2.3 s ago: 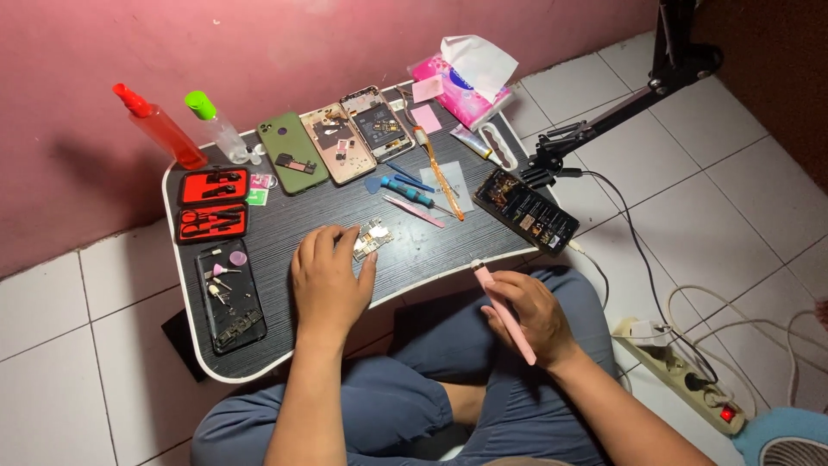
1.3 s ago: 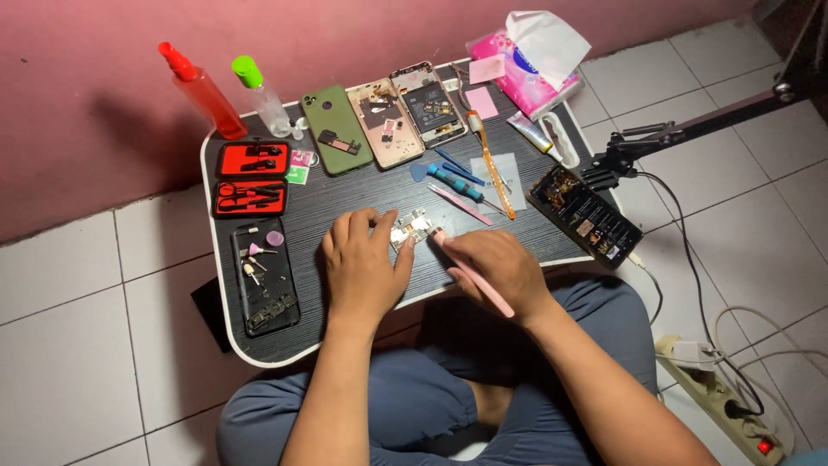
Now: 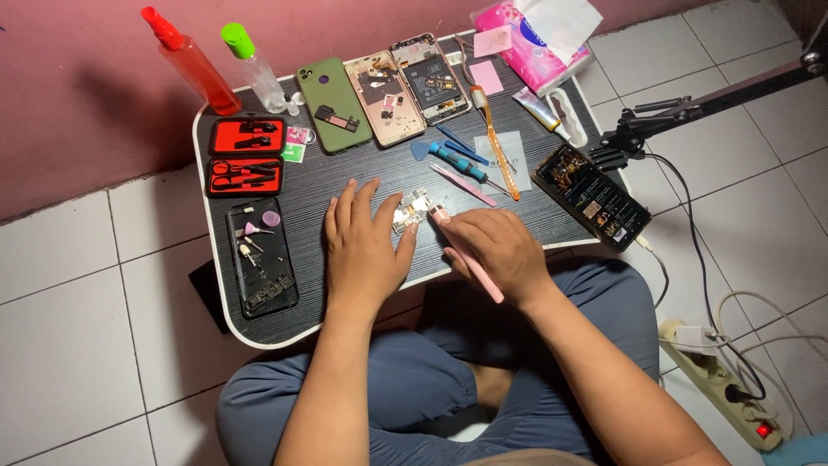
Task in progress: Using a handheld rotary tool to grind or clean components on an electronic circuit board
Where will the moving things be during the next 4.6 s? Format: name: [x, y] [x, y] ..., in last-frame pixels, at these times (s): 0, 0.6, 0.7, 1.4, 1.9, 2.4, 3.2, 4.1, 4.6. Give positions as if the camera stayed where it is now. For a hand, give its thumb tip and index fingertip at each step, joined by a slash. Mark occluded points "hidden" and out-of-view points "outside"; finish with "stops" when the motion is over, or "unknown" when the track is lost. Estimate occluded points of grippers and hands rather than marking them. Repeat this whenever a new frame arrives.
pink rotary tool: [467, 255] [484, 243] [481, 252] [486, 249] stops

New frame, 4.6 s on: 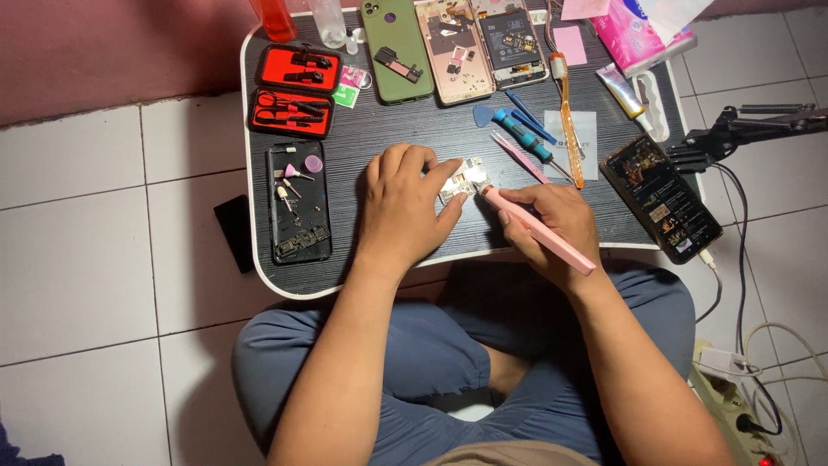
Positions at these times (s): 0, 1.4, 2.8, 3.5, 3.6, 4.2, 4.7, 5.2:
pink rotary tool: [538, 230] [542, 232] [545, 234] [533, 245] [530, 246] [531, 239] [543, 234] [539, 254]
left hand: [457, 197]/[457, 166] [458, 197]/[455, 166] [457, 201]/[453, 166] [451, 198]/[455, 162] [453, 196]/[452, 164] [465, 216]/[459, 162] [458, 221]/[463, 166] [448, 208]/[460, 167]
right hand: [502, 215]/[505, 196] [503, 217]/[503, 200] [502, 220]/[504, 204] [497, 234]/[507, 219] [495, 242]/[507, 219] [507, 231]/[507, 214] [519, 227]/[510, 210] [510, 247]/[509, 226]

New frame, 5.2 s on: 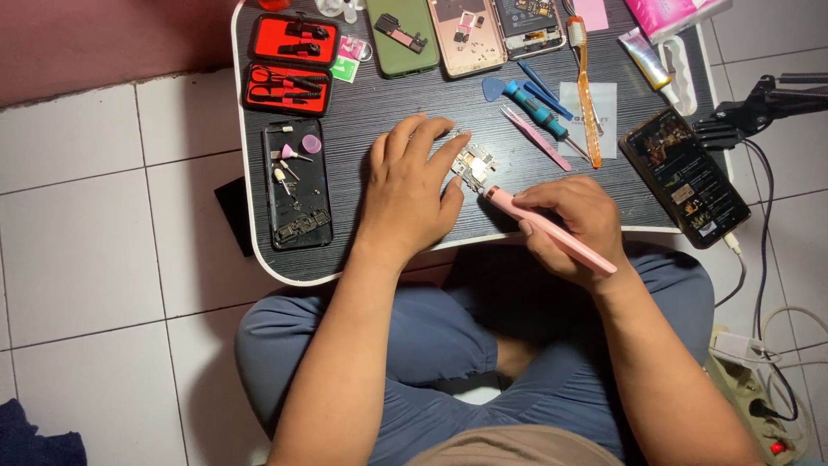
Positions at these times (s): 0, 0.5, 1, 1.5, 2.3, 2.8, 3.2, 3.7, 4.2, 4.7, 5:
pink rotary tool: [551, 232] [540, 223] [538, 221] [541, 215] [544, 213] stops
right hand: [520, 223]/[520, 201] [511, 216]/[512, 193] [508, 215]/[507, 194] [503, 215]/[508, 186] [504, 189]/[515, 179] [502, 191]/[511, 182] [505, 193]/[514, 182] stops

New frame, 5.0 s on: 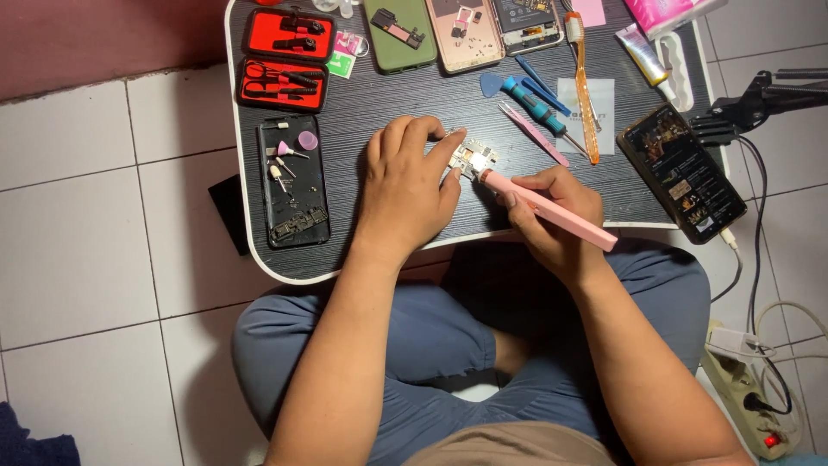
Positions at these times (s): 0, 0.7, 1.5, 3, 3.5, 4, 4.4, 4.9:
right hand: [507, 189]/[515, 180] [508, 191]/[519, 182] [511, 196]/[521, 187] [516, 206]/[527, 197] stops

